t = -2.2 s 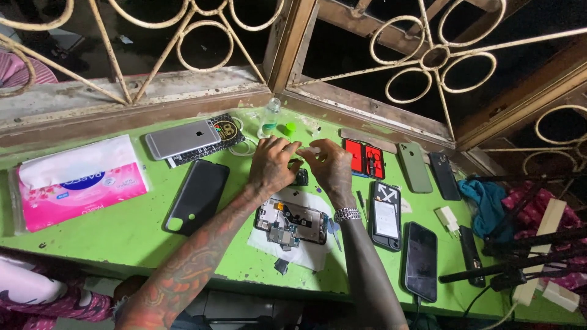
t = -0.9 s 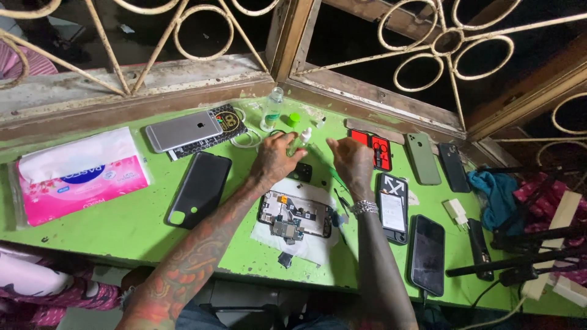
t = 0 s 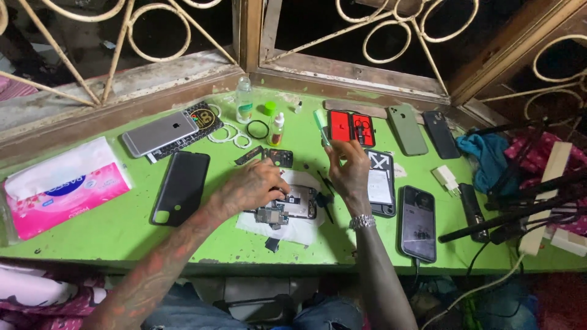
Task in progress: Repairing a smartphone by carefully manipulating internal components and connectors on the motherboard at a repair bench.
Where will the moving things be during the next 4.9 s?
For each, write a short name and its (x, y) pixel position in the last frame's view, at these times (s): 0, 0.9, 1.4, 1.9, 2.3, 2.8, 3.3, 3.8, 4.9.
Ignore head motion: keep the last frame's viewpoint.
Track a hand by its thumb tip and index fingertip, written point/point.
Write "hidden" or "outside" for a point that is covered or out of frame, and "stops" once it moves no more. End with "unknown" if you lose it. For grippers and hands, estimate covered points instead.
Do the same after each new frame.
green toothbrush: (327, 143) (322, 160) (322, 161) (320, 165) (317, 167) (309, 210) (303, 211) (303, 209) (299, 212)
tiny black phone component: hidden hidden hidden (287, 195) (287, 165) (279, 189) stops
left hand: (282, 194)/(286, 194) (286, 197)/(287, 190) (285, 195)/(283, 191) (284, 194)/(284, 195) (284, 169)/(286, 161) (275, 189)/(277, 181) (274, 192)/(275, 188) stops
right hand: (327, 149)/(329, 146) (320, 165)/(322, 160) (320, 165)/(322, 160) (319, 167)/(321, 162) (320, 169)/(318, 164) (313, 214)/(306, 202) (309, 217)/(305, 206) (307, 216)/(305, 204) (302, 217)/(299, 206)

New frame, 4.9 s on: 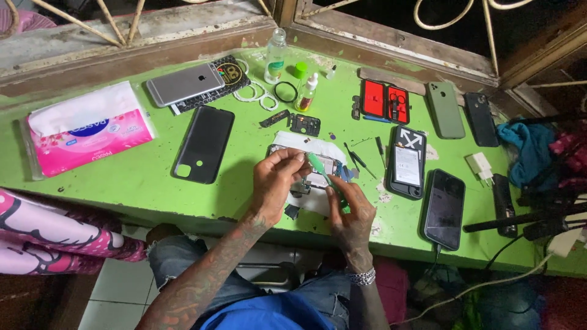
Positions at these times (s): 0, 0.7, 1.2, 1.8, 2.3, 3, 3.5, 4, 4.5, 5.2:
green toothbrush: (329, 182) (337, 183) (337, 183) (359, 146) (345, 116) (351, 124) stops
tiny black phone component: (305, 156) (311, 157) (311, 163) (304, 154) (309, 158) (314, 154) (321, 163) (321, 167) (329, 169) (324, 176)
left hand: (302, 157)/(303, 153) (309, 163)/(309, 159) (305, 163)/(309, 160) (299, 154)/(302, 151) (307, 159)/(305, 155) (311, 154)/(312, 150) (315, 158)/(318, 159) (318, 166)/(320, 166) (304, 187)/(307, 167) (321, 178)/(323, 176)
right hand: (329, 187)/(328, 176) (340, 190)/(336, 179) (342, 191)/(339, 180) (361, 152)/(360, 145) (339, 123)/(337, 113) (340, 123)/(343, 110) (326, 162)/(315, 168) (324, 166)/(316, 169) (334, 169)/(329, 167) (323, 182)/(322, 172)

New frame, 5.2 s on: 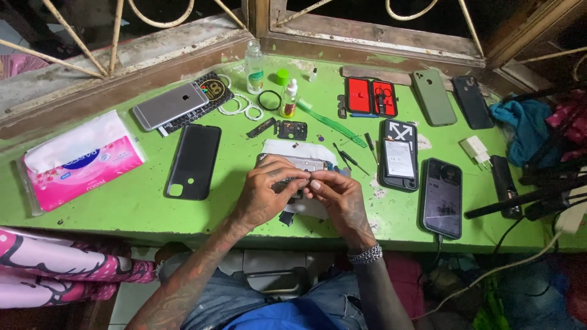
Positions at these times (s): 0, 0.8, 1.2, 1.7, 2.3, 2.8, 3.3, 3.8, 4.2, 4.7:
phone motherboard: (289, 191) (289, 191) (289, 191) (289, 191) (289, 191) (287, 190) (290, 190) (294, 183) (290, 177) (286, 178)
left hand: (306, 181)/(307, 178) (306, 181)/(308, 176) (301, 176)/(302, 174) (301, 176)/(303, 175) (292, 185)/(295, 171) (288, 192)/(291, 176) (292, 192)/(294, 180) (297, 187)/(299, 174) (294, 177)/(297, 163) (292, 179)/(296, 164)
right hand: (312, 184)/(310, 174) (310, 182)/(314, 170) (306, 181)/(310, 169) (303, 181)/(304, 173) (322, 178)/(316, 174) (315, 180)/(314, 179) (312, 184)/(311, 182) (312, 177)/(311, 175) (309, 169)/(309, 167) (305, 172)/(304, 170)

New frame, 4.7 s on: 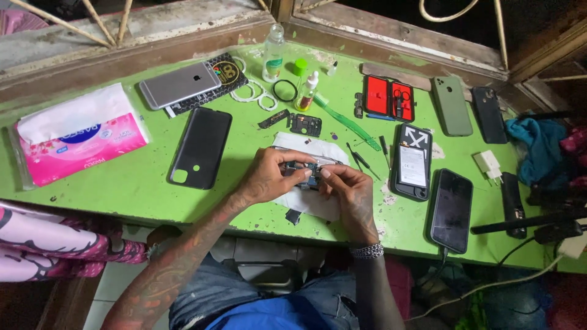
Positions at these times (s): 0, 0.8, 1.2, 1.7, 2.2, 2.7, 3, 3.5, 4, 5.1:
right hand: (322, 169)/(320, 167) (321, 173)/(321, 171) (320, 174)/(320, 172) (320, 174)/(320, 172) (320, 174)/(319, 172) (320, 176)/(320, 173) (319, 177)/(321, 174) (319, 178)/(321, 174) (319, 178)/(322, 174) (313, 179)/(318, 175)

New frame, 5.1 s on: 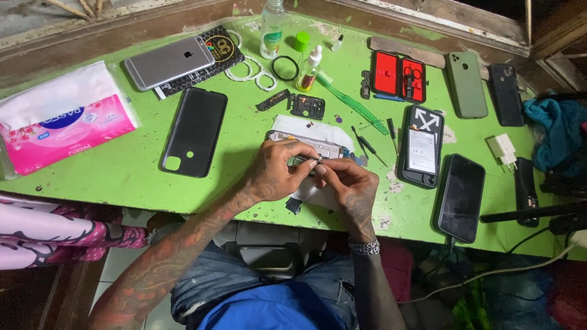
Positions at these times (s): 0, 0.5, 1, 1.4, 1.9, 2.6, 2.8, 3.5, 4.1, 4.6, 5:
left hand: (311, 162)/(317, 158) (313, 161)/(318, 155) (315, 163)/(319, 154) (313, 162)/(320, 156) (310, 161)/(316, 157) (316, 166)/(324, 146) (311, 166)/(320, 141) (309, 159)/(308, 125) (306, 161)/(313, 131) stops
right hand: (314, 166)/(319, 162) (321, 165)/(322, 161) (322, 165)/(324, 161) (320, 166)/(323, 162) (318, 168)/(320, 162) (323, 165)/(324, 162) (324, 164)/(325, 160) (333, 164)/(329, 160) (325, 164)/(323, 163) (319, 167)/(318, 165) (316, 166)/(317, 163)

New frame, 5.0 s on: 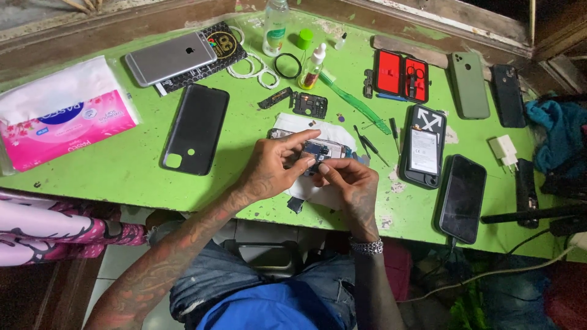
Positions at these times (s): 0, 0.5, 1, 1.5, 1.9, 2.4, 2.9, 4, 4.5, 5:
phone motherboard: (313, 154) (313, 155) (313, 156) (314, 156) (313, 157) (312, 157) (316, 153) (310, 156) (312, 161) (293, 156)
left hand: (310, 159)/(318, 131) (313, 167)/(322, 139) (313, 169)/(323, 140) (312, 168)/(324, 140) (312, 166)/(320, 147) (310, 168)/(315, 147) (310, 159)/(314, 137) (307, 141)/(311, 128) (305, 155)/(309, 141) (286, 151)/(288, 141)
right hand: (319, 166)/(320, 163) (318, 165)/(320, 163) (317, 164)/(320, 163) (319, 165)/(321, 164) (318, 167)/(321, 165) (319, 167)/(322, 165) (324, 166)/(324, 156) (324, 160)/(321, 160) (329, 162)/(326, 164) (338, 141)/(341, 135)

